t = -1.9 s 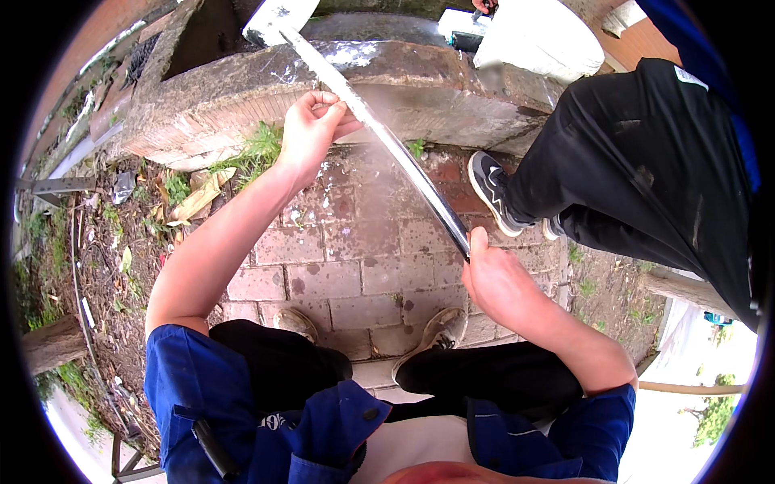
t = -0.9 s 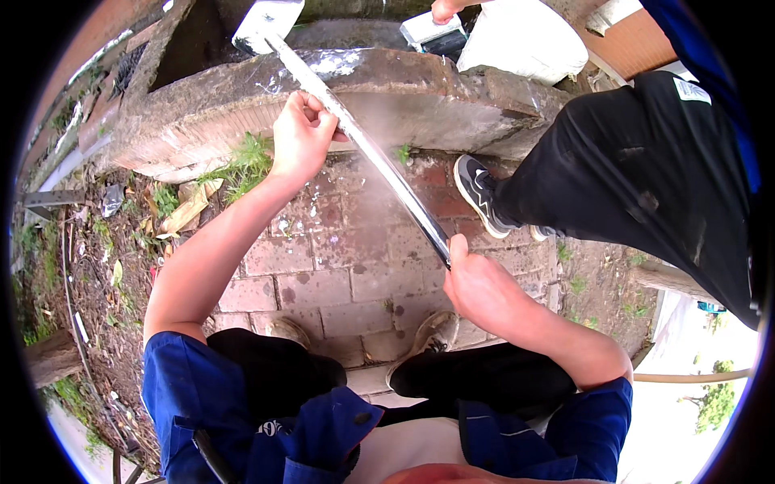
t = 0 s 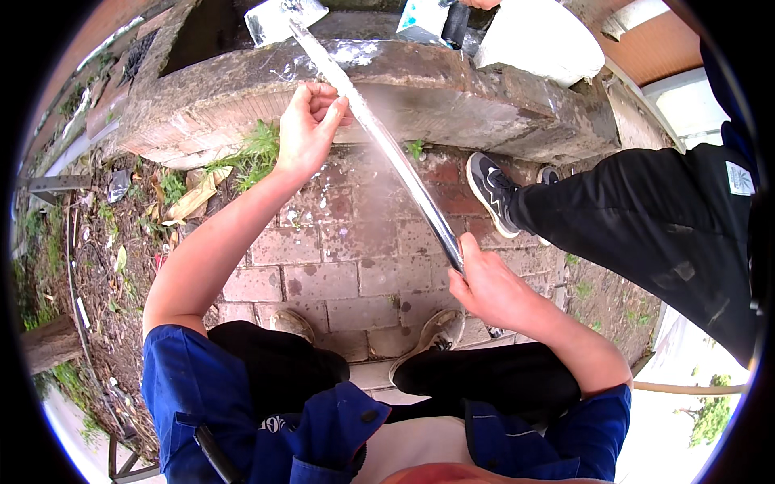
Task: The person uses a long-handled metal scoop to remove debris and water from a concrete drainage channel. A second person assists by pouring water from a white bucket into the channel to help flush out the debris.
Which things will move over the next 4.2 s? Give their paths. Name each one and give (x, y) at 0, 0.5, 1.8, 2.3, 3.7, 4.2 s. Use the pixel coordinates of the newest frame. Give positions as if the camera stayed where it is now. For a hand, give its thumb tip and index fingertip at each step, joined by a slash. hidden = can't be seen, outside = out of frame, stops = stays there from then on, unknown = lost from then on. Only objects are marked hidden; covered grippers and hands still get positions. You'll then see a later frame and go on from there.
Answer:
long-handled metal scoop: (360, 109) (360, 111) (379, 102) (374, 105) (360, 111) (360, 110)
left hand: (340, 99)/(334, 95) (330, 96)/(331, 94) (335, 86)/(343, 79) (332, 92)/(334, 82) (336, 98)/(332, 96) (338, 100)/(355, 96)
right hand: (454, 273)/(470, 261) (448, 277)/(462, 269) (484, 246)/(490, 272) (465, 257)/(473, 279) (459, 269)/(455, 243) (462, 267)/(465, 239)

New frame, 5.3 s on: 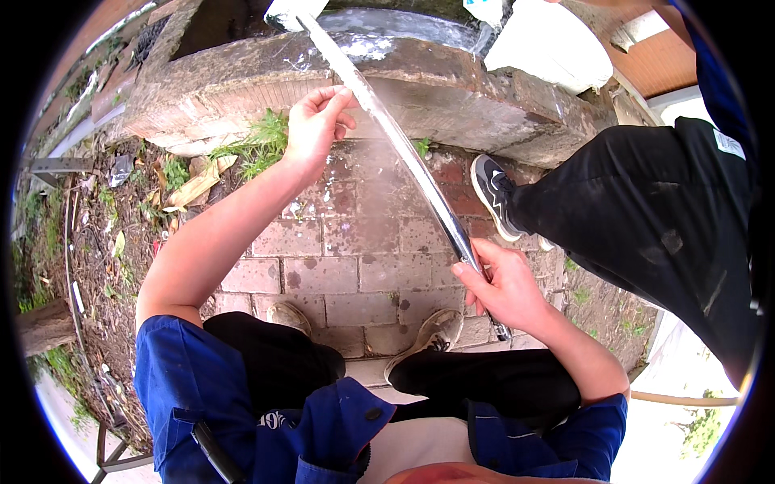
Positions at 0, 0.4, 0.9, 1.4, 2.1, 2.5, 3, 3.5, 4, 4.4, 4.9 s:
long-handled metal scoop: (371, 103) (373, 103) (374, 102) (382, 103) (382, 72) (321, 12) outside hidden hidden hidden hidden
left hand: (348, 92)/(350, 93) (351, 93)/(342, 85) (354, 96)/(343, 77) (354, 92)/(346, 78) (327, 99)/(349, 98) (327, 279)/(347, 294) (245, 362)/(258, 346) unknown
right hand: (458, 272)/(454, 257) (458, 274)/(449, 264) (460, 269)/(446, 263) (462, 270)/(446, 268) (465, 170)/(421, 182) (397, 148)/(366, 187) (323, 37)/(255, 60) unknown

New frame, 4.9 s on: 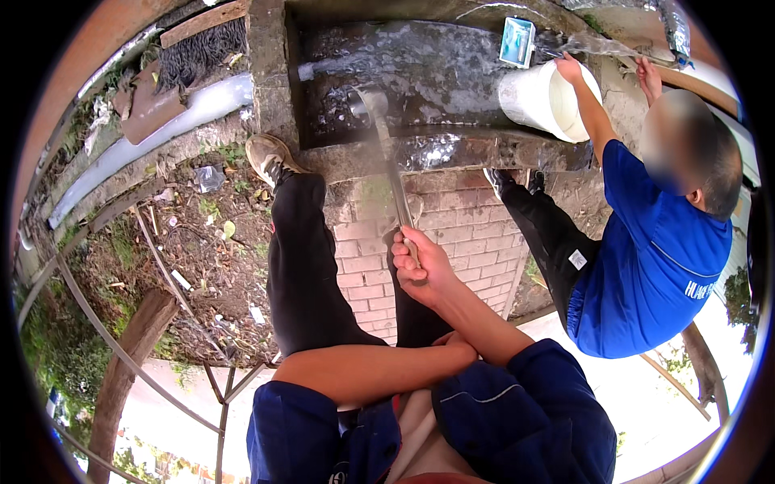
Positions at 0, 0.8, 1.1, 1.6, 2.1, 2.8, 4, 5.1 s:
long-handled metal scoop: (389, 152) (401, 151) (402, 151) (392, 144) (446, 139) (455, 143) (415, 128) (386, 124)
left hand: (465, 361)/(462, 357) (469, 364)/(467, 359) (473, 361)/(469, 354) (478, 357)/(471, 347) (483, 353)/(478, 342) (483, 354)/(482, 343) (479, 354)/(476, 346) (484, 346)/(478, 334)
right hand: (406, 227)/(403, 239) (411, 235)/(408, 246) (401, 240)/(402, 252) (409, 226)/(410, 240) (451, 208)/(442, 210) (478, 205)/(458, 201) (438, 223)/(446, 219) (404, 207)/(408, 212)

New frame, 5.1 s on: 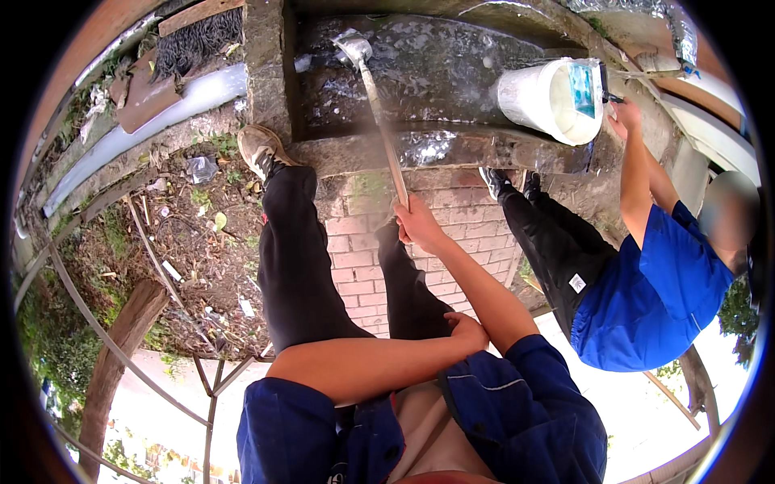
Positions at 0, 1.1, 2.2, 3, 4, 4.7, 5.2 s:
long-handled metal scoop: (379, 119) (388, 120) (396, 115) (479, 143) (490, 107) (488, 116) (489, 119)
left hand: (473, 349)/(467, 336) (465, 347)/(454, 330) (475, 350)/(471, 334) (475, 345)/(467, 338) (497, 322)/(489, 317) (491, 335)/(482, 331) (492, 337)/(482, 332)
right hand: (395, 204)/(399, 210) (411, 186)/(397, 192) (393, 186)/(391, 193) (542, 204)/(538, 198) (556, 109)/(567, 133) (557, 122)/(574, 140) (561, 132)/(572, 146)

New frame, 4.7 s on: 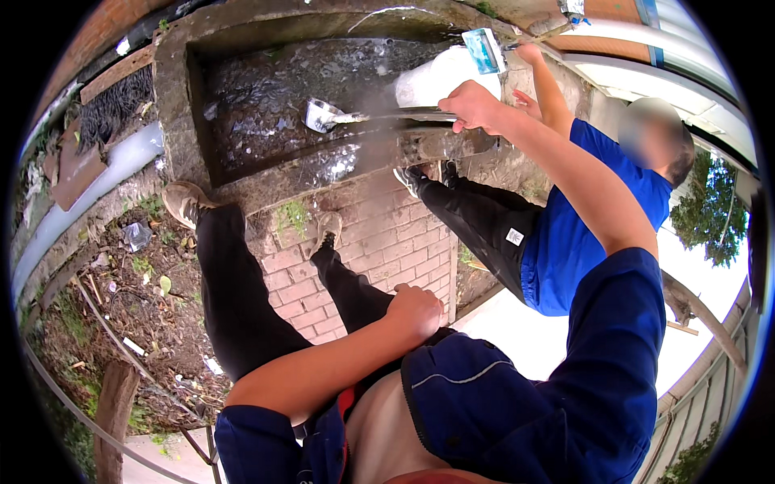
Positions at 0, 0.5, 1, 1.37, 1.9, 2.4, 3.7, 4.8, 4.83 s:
long-handled metal scoop: (375, 117) (377, 120) (378, 113) (372, 110) (371, 118) (359, 119) (365, 115) (382, 113) (381, 114)
left hand: (437, 314)/(427, 314) (439, 316)/(429, 314) (433, 312)/(426, 309) (432, 286)/(414, 287) (422, 294)/(409, 284) (420, 311)/(414, 307) (430, 305)/(418, 307) stops
right hand: (441, 104)/(460, 114) (446, 111)/(459, 120) (448, 108)/(459, 118) (428, 99)/(443, 115) (415, 99)/(433, 115) (419, 112)/(437, 128) (417, 116)/(432, 125) (418, 125)/(426, 129) (420, 126)/(426, 130)

